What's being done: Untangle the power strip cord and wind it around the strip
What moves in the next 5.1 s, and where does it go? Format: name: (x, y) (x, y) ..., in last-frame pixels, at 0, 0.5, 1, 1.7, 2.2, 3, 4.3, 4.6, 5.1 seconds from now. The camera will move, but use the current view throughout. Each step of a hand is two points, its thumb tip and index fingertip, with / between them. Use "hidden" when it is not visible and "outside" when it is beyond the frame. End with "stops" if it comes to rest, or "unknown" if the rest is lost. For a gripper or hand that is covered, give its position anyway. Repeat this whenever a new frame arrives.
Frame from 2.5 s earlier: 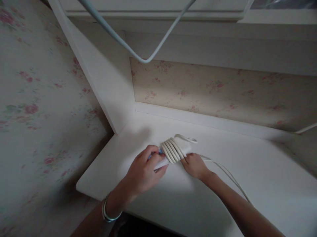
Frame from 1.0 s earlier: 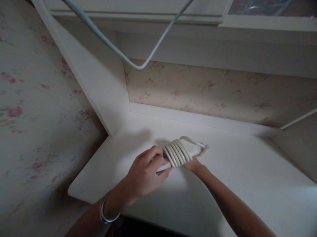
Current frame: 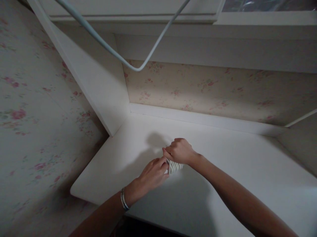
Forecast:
white power strip with cord: (172, 166) (186, 183) (174, 157) (167, 153) (162, 151) (163, 154) (164, 160) stops
left hand: (168, 174)/(167, 170) (178, 197)/(174, 192) (169, 170)/(168, 165) (163, 162)/(164, 158) (159, 160)/(158, 150) (161, 162)/(160, 151) (158, 170)/(164, 167) (158, 169)/(163, 165) (156, 169)/(161, 159)
right hand: (164, 149)/(171, 154) (167, 143)/(176, 154) (171, 158)/(174, 165) (172, 187)/(159, 178) (158, 193)/(151, 194) (179, 184)/(178, 176) (152, 151)/(150, 150) (154, 147)/(152, 149) (149, 150)/(150, 149)

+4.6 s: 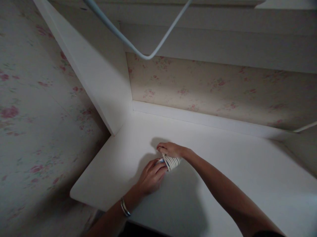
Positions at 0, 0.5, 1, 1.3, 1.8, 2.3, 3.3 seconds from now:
white power strip with cord: (169, 162) (168, 163) (166, 163) (167, 159) (167, 161) (168, 163) (178, 164)
left hand: (163, 174)/(169, 169) (162, 173)/(167, 163) (163, 172)/(167, 160) (164, 172)/(168, 160) (166, 180)/(166, 160) (162, 165)/(165, 160) (169, 161)/(170, 159)
right hand: (159, 150)/(157, 151) (154, 153)/(155, 151) (154, 146)/(158, 147) (174, 157)/(172, 157) (168, 169)/(173, 156) (169, 173)/(178, 159) (183, 177)/(184, 161)

